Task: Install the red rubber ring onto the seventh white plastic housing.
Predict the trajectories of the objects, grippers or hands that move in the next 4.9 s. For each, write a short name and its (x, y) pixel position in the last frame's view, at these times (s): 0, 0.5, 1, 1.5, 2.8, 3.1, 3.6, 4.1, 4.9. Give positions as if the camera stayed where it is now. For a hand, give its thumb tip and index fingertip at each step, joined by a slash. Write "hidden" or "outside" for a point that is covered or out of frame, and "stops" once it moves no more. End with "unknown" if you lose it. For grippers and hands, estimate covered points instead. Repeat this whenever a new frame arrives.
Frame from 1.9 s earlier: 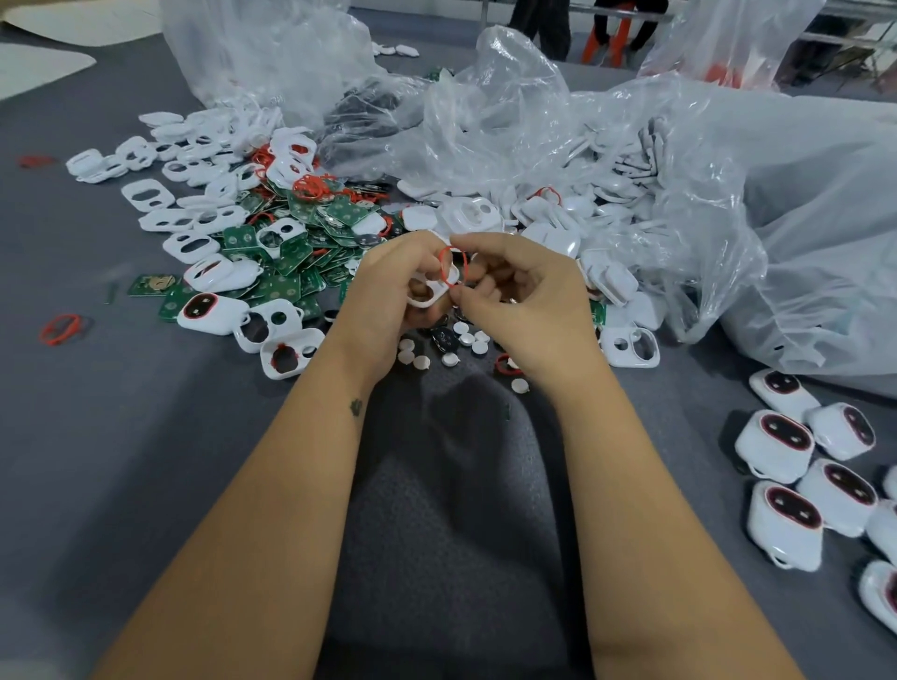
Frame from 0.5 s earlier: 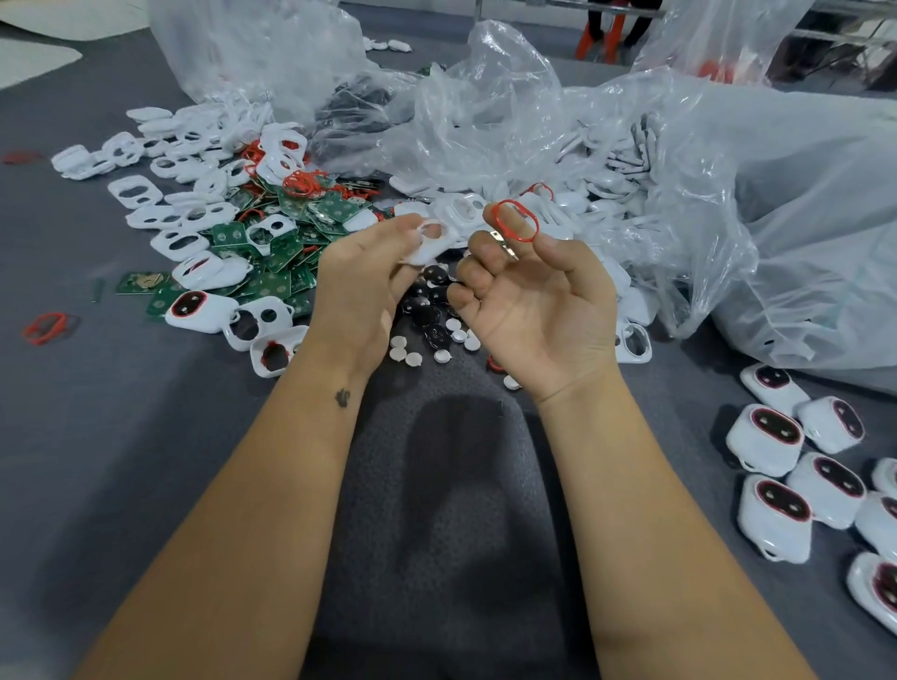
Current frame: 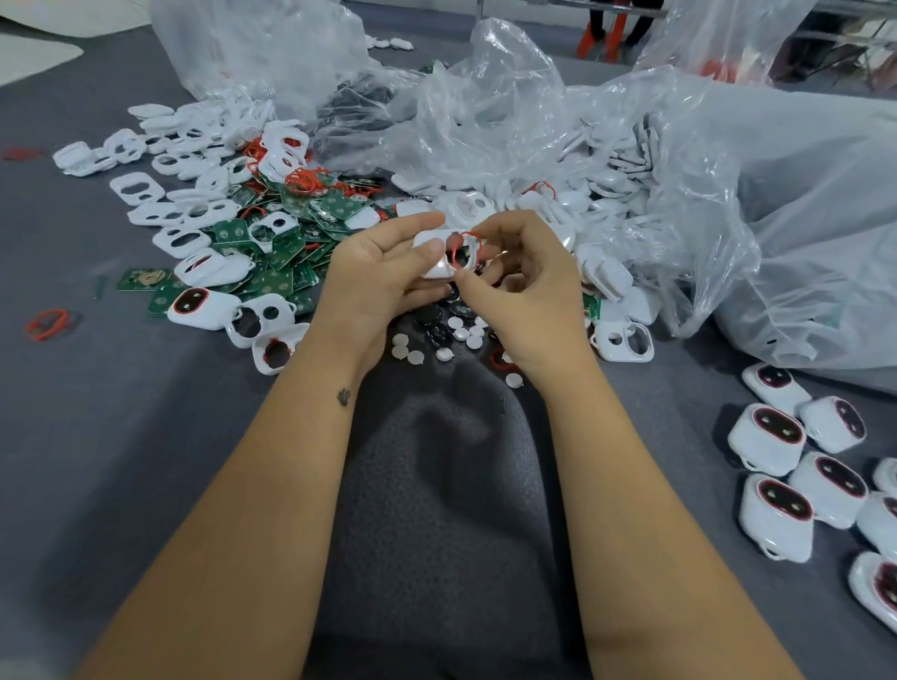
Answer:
white plastic housing: (442, 252) (449, 253) (443, 250) (442, 248) (446, 246) (445, 246) (451, 245) (471, 233) (471, 230)
left hand: (440, 245)/(444, 216) (435, 231)/(450, 241) (440, 239)/(461, 239) (452, 256)/(463, 246) (460, 250)/(466, 242) (454, 250)/(464, 244) (458, 257)/(468, 240) stops
right hand: (455, 270)/(472, 242) (458, 271)/(466, 244) (458, 278)/(465, 248) (457, 282)/(460, 250) (455, 257)/(465, 253) (459, 257)/(465, 253) (474, 252)/(470, 251) (482, 252)/(484, 244) (473, 259)/(474, 236)

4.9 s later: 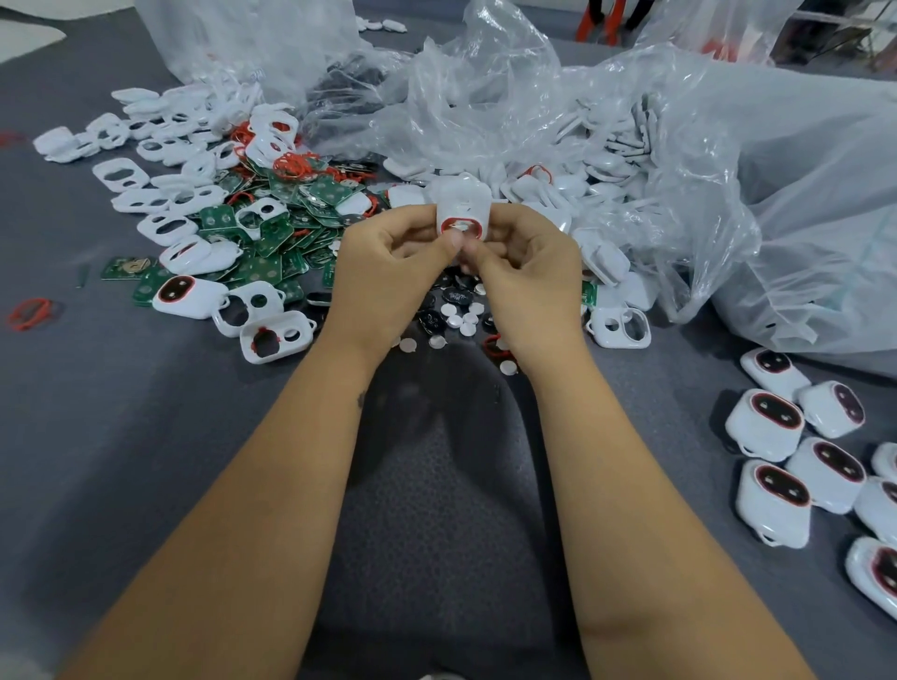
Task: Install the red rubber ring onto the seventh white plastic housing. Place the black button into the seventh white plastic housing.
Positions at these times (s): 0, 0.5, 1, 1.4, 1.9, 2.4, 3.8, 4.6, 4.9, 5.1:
white plastic housing: (462, 213) (458, 219) (366, 209) (360, 212) (409, 224) (436, 229) (459, 220) (453, 206) (464, 253) (468, 268)
red rubber ring: (461, 227) (460, 233) hidden hidden hidden hidden (457, 226) (453, 221) (482, 253) (482, 267)
black oval button: hidden hidden hidden hidden (465, 245) (460, 238) (457, 226) (453, 221) (482, 253) (482, 267)
left hand: (454, 237)/(460, 217) (443, 224)/(460, 227) (374, 200)/(396, 200) (368, 206)/(389, 204) (404, 215)/(420, 228) (430, 233)/(450, 229) (431, 223)/(449, 217) (434, 220)/(451, 196) (478, 281)/(471, 224) (487, 300)/(480, 238)
right hand: (465, 244)/(466, 220) (456, 245)/(464, 225) (534, 256)/(516, 222) (464, 299)/(446, 285) (488, 241)/(467, 233) (484, 236)/(467, 231) (473, 234)/(467, 231) (470, 227)/(449, 219) (483, 223)/(478, 207) (472, 235)/(474, 212)

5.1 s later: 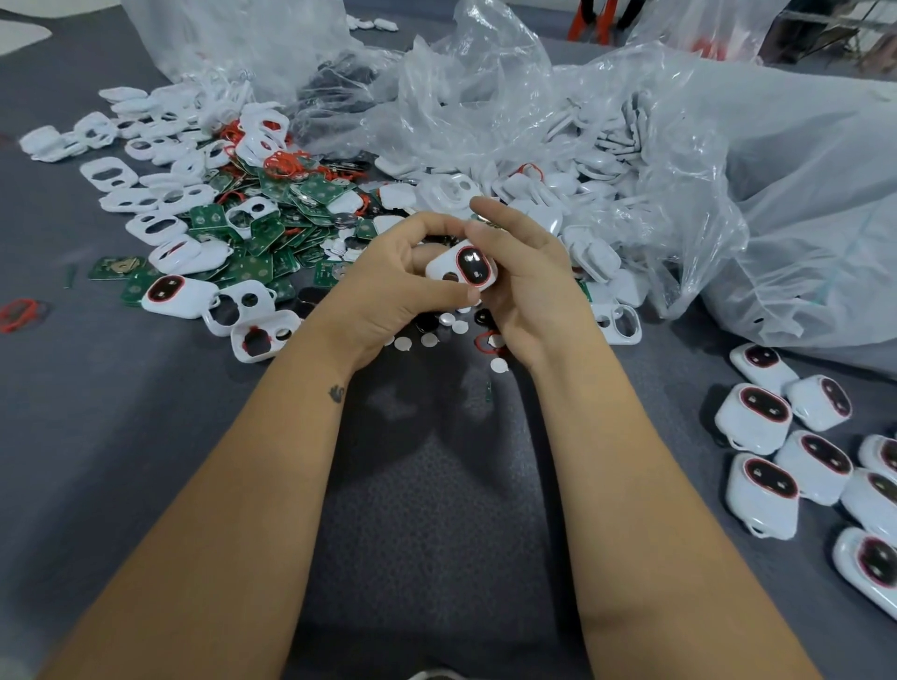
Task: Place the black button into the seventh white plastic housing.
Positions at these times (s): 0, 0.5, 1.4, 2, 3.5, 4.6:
white plastic housing: (460, 266) (452, 225) (373, 208) (391, 217) (424, 231) (440, 248)
red rubber ring: (474, 265) (465, 232) hidden hidden hidden hidden
black oval button: (474, 265) (465, 232) (389, 217) (401, 228) (423, 244) (440, 260)
small white round button: hidden hidden (438, 305) (436, 306) (446, 239) (452, 245)
left hand: (479, 298)/(472, 236) (450, 256)/(423, 222) (383, 217)/(393, 214) (400, 231)/(409, 220) (426, 245)/(444, 234) (444, 261)/(471, 256)
right hand: (463, 233)/(465, 210) (483, 215)/(484, 194) (474, 250)/(464, 215) (440, 306)/(429, 305) (449, 251)/(450, 242) (457, 245)/(453, 242)

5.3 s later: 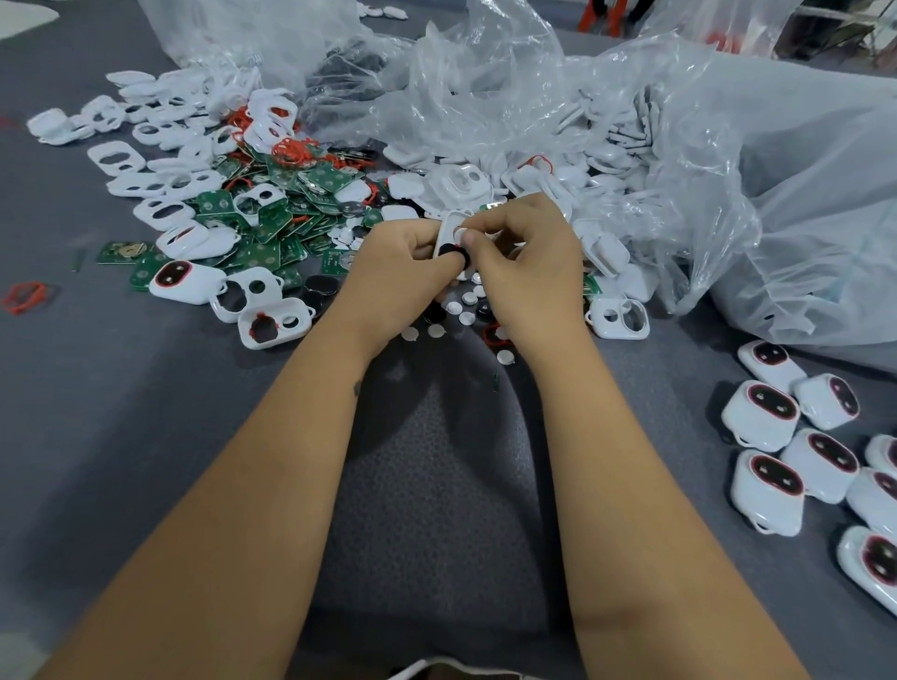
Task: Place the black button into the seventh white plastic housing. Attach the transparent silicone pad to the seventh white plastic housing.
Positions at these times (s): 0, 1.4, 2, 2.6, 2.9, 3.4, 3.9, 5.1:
white plastic housing: (453, 240) (434, 230) (424, 235) (416, 232) (380, 209) (350, 201) (332, 200) (399, 212)
black oval button: (453, 254) (436, 243) (424, 246) (419, 242) (383, 216) (359, 211) (342, 210) (405, 224)
left hand: (458, 259)/(484, 257) (433, 214)/(445, 216) (416, 221)/(432, 225) (400, 226)/(421, 223) (366, 197)/(388, 197) (343, 199)/(363, 190) (326, 201)/(347, 192) (391, 207)/(409, 201)
right hand: (468, 235)/(462, 233) (578, 227)/(557, 211) (561, 251)/(545, 231) (557, 263)/(550, 237) (508, 246)/(502, 222) (447, 211)/(441, 169) (445, 170)/(470, 198) (452, 161)/(450, 169)

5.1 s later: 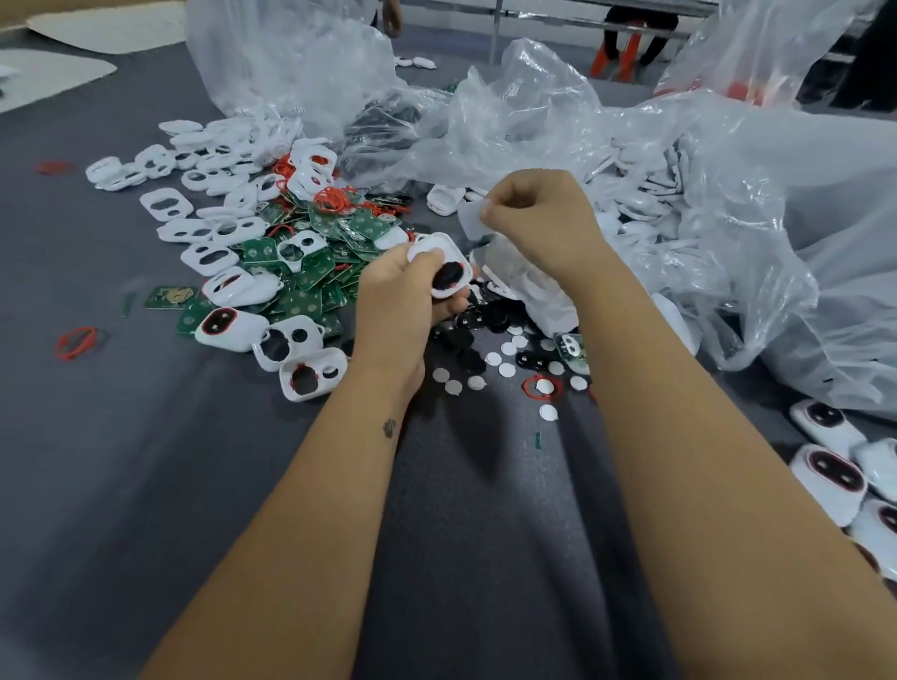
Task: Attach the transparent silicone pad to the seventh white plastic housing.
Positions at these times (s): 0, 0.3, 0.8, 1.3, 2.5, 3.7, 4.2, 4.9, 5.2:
white plastic housing: (442, 265) (461, 281) (471, 291) (468, 289) (495, 289) (485, 281) (476, 276) (483, 281) (494, 284)
black oval button: (447, 276) (465, 292) (478, 302) (472, 302) hidden (490, 288) (489, 283) (493, 291) (504, 295)
translucent silicone pad: (474, 219) (515, 213) (514, 272) (498, 280) (498, 281) (567, 268) (528, 273) (525, 275) (508, 273)
left hand: (434, 259)/(453, 255) (456, 271)/(478, 272) (472, 281)/(497, 279) (469, 284)/(493, 277) (477, 270)/(514, 277) (483, 270)/(493, 270) (497, 283)/(500, 271) (467, 266)/(495, 267) (459, 260)/(512, 274)
right hand: (493, 215)/(491, 222) (527, 200)/(517, 201) (526, 284)/(538, 259) (522, 278)/(520, 267) (518, 283)/(523, 285) (560, 280)/(576, 275) (532, 279)/(543, 266) (543, 278)/(544, 274) (536, 268)/(536, 263)

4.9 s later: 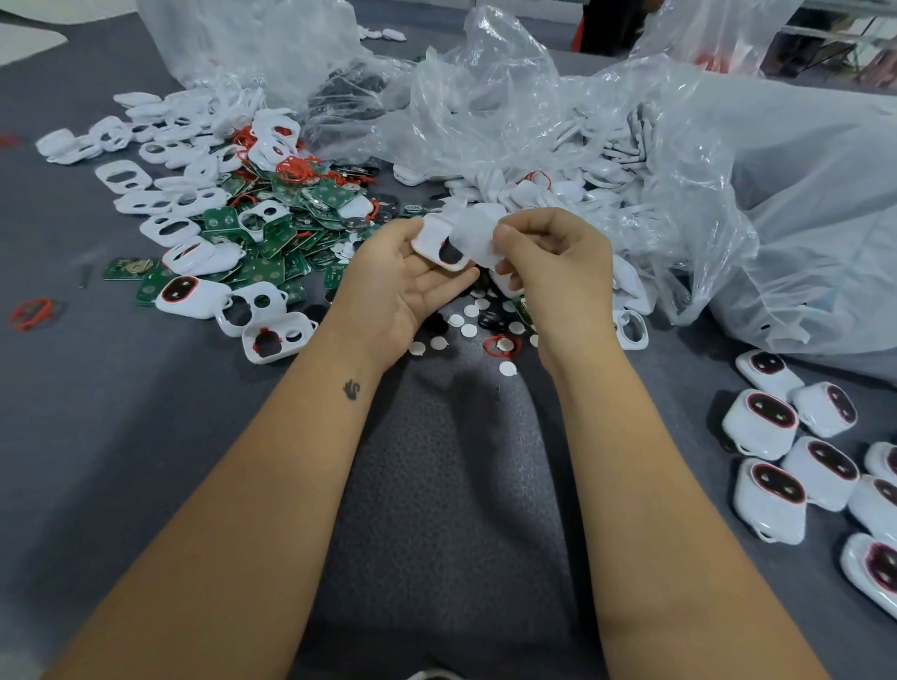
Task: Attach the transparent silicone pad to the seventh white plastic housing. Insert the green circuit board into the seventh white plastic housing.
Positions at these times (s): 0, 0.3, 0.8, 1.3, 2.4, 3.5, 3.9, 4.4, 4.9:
white plastic housing: (442, 243) (453, 245) (452, 246) (447, 244) (352, 213) (265, 198) (286, 202) (364, 217) (408, 224)
black oval button: (451, 252) (463, 256) (464, 256) (455, 254) (366, 214) (280, 196) (300, 201) (379, 222) hidden
translucent silicone pad: (479, 233) (463, 231) (453, 238) (450, 240) (350, 210) (263, 195) (282, 199) (361, 213) (405, 221)
green circuit board: hidden hidden hidden hidden hidden (373, 231) (357, 232) (429, 217) (443, 219)
left hand: (425, 227)/(453, 228) (417, 222)/(470, 235) (419, 223)/(474, 237) (450, 249)/(456, 250) (374, 218)/(371, 209) (283, 199)/(287, 194) (302, 202)/(303, 193) (382, 222)/(383, 212) (380, 210)/(415, 208)
right hand: (498, 236)/(497, 231) (489, 226)/(488, 220) (476, 239)/(470, 235) (522, 205)/(511, 203) (526, 252)/(534, 227) (370, 248)/(365, 213) (374, 229)/(370, 238) (455, 218)/(444, 224) (465, 234)/(459, 233)

